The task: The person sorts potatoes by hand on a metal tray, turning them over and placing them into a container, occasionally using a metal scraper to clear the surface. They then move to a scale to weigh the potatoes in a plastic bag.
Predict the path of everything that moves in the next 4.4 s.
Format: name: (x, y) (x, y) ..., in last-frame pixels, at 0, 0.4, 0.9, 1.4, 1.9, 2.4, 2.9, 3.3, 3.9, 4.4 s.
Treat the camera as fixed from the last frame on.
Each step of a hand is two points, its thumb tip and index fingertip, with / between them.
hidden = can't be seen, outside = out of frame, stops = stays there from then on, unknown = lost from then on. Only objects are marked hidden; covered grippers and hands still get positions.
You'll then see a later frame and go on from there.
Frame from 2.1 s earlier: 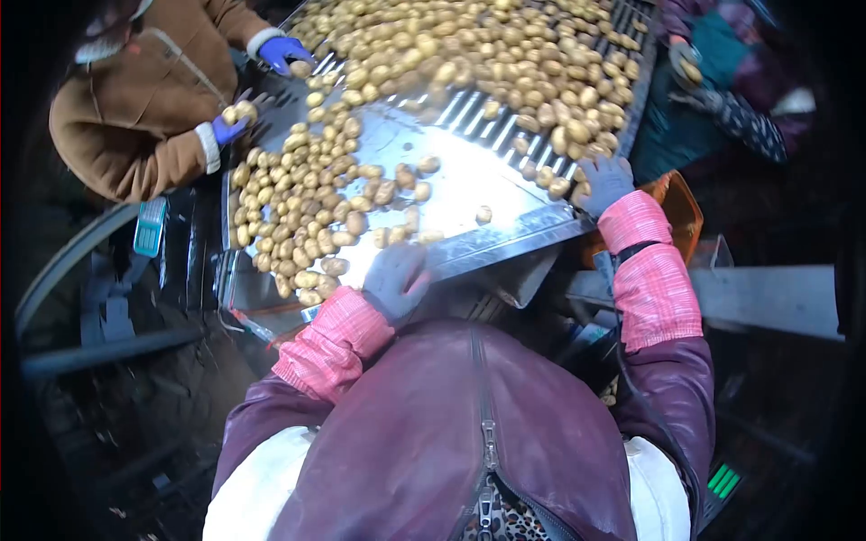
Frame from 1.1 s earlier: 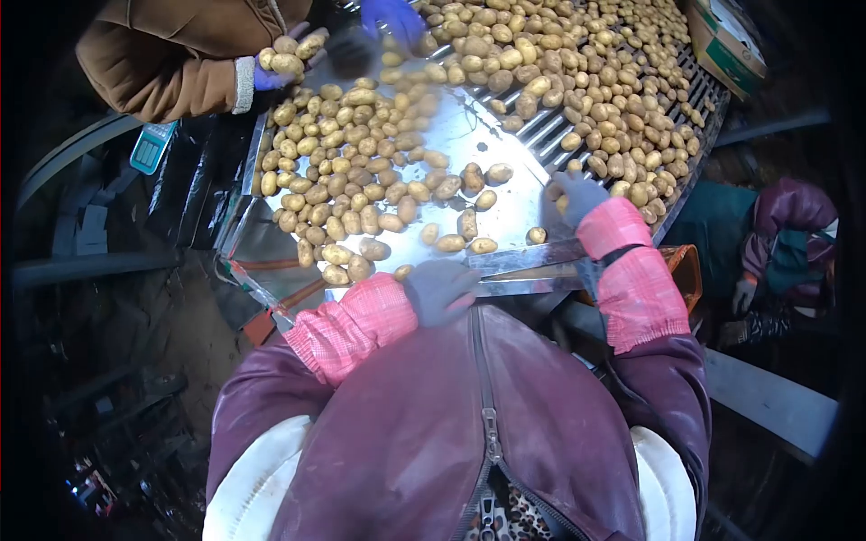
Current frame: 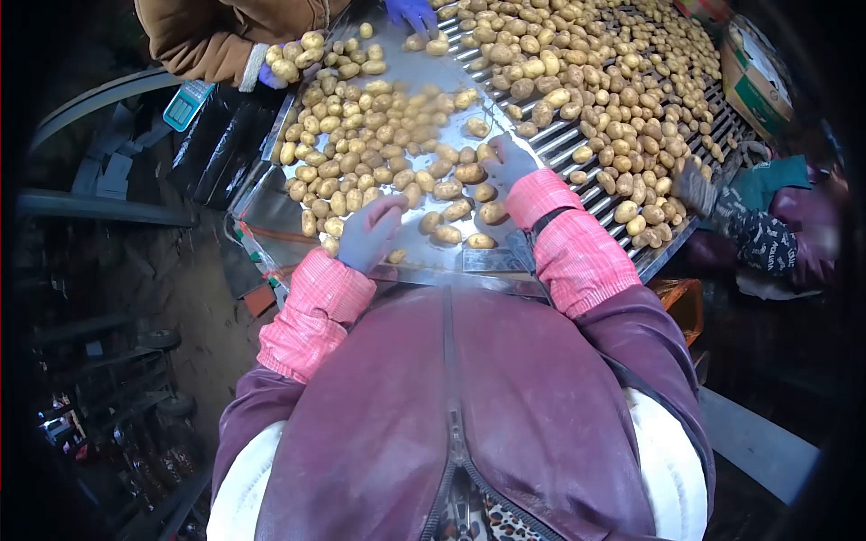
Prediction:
handful of yellow potatoes: hidden (401, 243) (400, 244) (400, 251) (374, 245) (382, 241) (390, 244) stops
left hand: (397, 215)/(401, 200) (400, 209)/(414, 208) (390, 196)/(413, 200) (392, 195)/(414, 195) (359, 182)/(390, 176) (358, 176)/(394, 176) (378, 177)/(413, 178) (377, 179)/(423, 177) (382, 182)/(421, 182) (385, 182)/(419, 182)
right hand: (483, 156)/(489, 145) (489, 229)/(480, 205) (451, 128)/(455, 95) (425, 101)/(416, 86) (417, 113)/(410, 103) (497, 98)/(500, 74) (484, 142)/(488, 127) (465, 132)/(460, 111) (552, 127)/(542, 107) (537, 86)/(546, 87)

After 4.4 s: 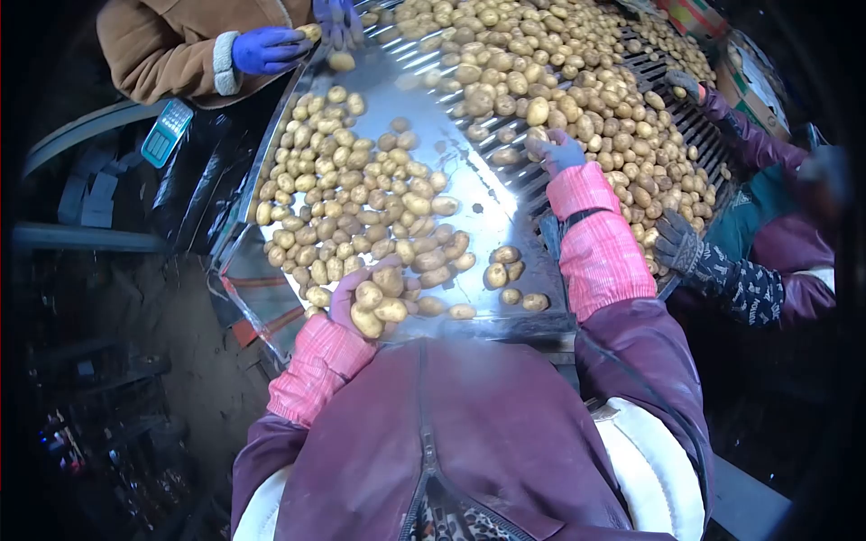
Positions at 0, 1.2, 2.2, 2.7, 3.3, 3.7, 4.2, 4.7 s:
handful of yellow potatoes: (377, 302) (450, 318) (543, 482) hidden hidden hidden hidden hidden
small bunch of yellow potatoes: (537, 142) (531, 373) (540, 486) hidden hidden hidden hidden hidden
left hand: (362, 269)/(397, 262) (470, 310)/(505, 330) (570, 493)/(562, 496) (535, 426)/(545, 411) (399, 322)/(399, 286) (402, 266)/(401, 219) (401, 314)/(388, 271) (381, 306)/(364, 274)
right hand: (525, 140)/(535, 136) (549, 368)/(527, 352) (534, 498)/(541, 489) (587, 423)/(594, 406) (511, 295)/(512, 266) (508, 309)/(522, 283) (478, 296)/(482, 244) (508, 304)/(512, 274)

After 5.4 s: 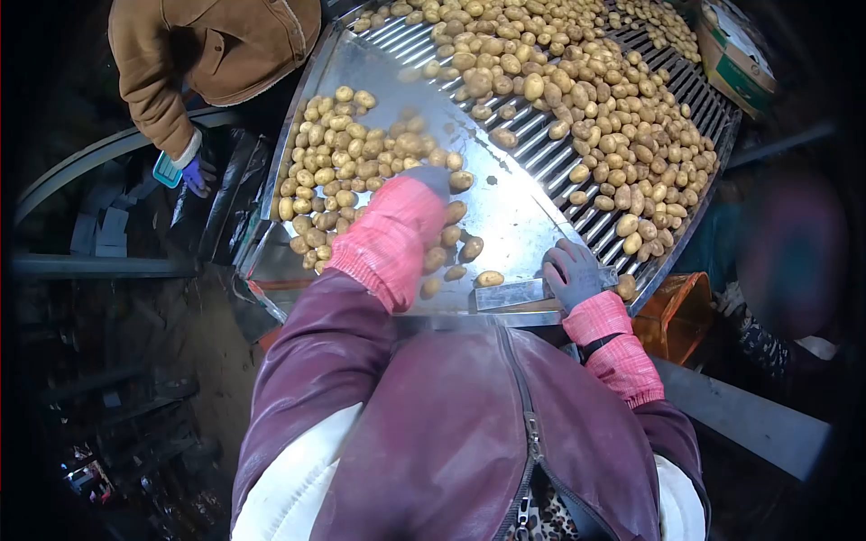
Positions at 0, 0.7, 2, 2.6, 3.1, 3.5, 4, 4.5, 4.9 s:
handful of large yellow potatoes: hidden hidden hidden hidden (588, 222) (588, 222) (531, 235) (509, 235) (436, 277)
left hand: (445, 174)/(445, 178) (283, 391)/(282, 396) (440, 276)/(443, 258) (497, 300)/(503, 281) (483, 302)/(498, 285) (483, 306)/(497, 293) (481, 306)/(495, 288) (465, 267)/(472, 257) (439, 250)/(453, 245)
right hand: (549, 268)/(552, 260) (518, 279)/(514, 252) (643, 210)/(660, 196) (622, 197)/(640, 182) (626, 288)/(637, 244) (628, 274)/(642, 227) (580, 235)/(579, 197) (523, 203)/(524, 194) (492, 222)/(490, 205)

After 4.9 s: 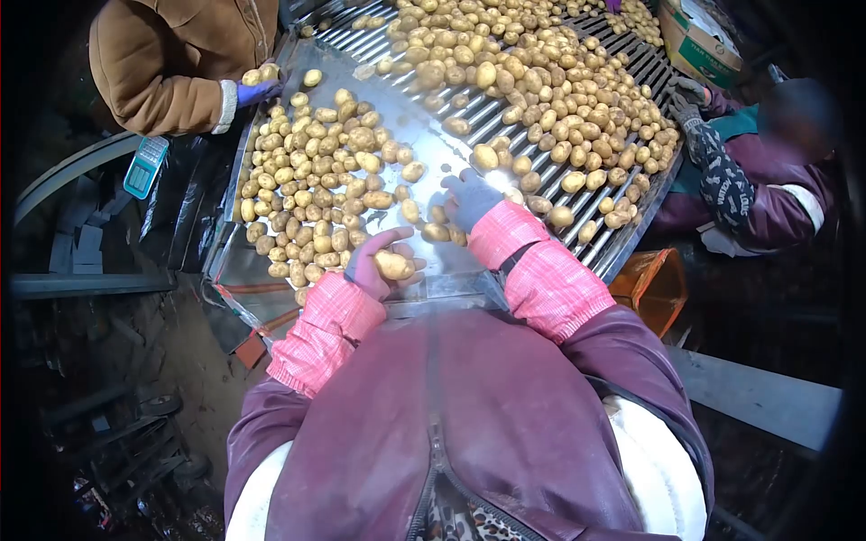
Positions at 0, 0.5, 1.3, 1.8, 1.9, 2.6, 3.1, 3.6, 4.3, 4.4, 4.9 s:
handful of large yellow potatoes: (394, 265) (389, 259) (397, 262) (407, 267) (412, 273) (411, 268) (406, 268) (419, 281) (576, 420) (586, 432) (579, 453)
pair of yellow potatoes: hidden hidden hidden hidden (521, 226) (508, 220) (502, 247) (507, 270) (600, 444) (609, 461) (606, 465)
left hand: (393, 237)/(407, 232) (369, 226)/(400, 231) (379, 233)/(410, 217) (395, 233)/(416, 223) (394, 236)/(425, 229) (391, 231)/(427, 238) (379, 234)/(421, 237) (399, 246)/(439, 255) (606, 425)/(600, 427) (613, 436)/(606, 441) (608, 446)/(597, 462)
right hand: (446, 207)/(444, 191) (468, 181)/(457, 155) (467, 205)/(458, 183) (454, 227)/(457, 203) (429, 239)/(427, 211) (501, 224)/(506, 207) (506, 272)/(498, 238) (498, 257)/(493, 238) (609, 435)/(609, 419) (619, 455)/(619, 440) (590, 469)/(600, 458)

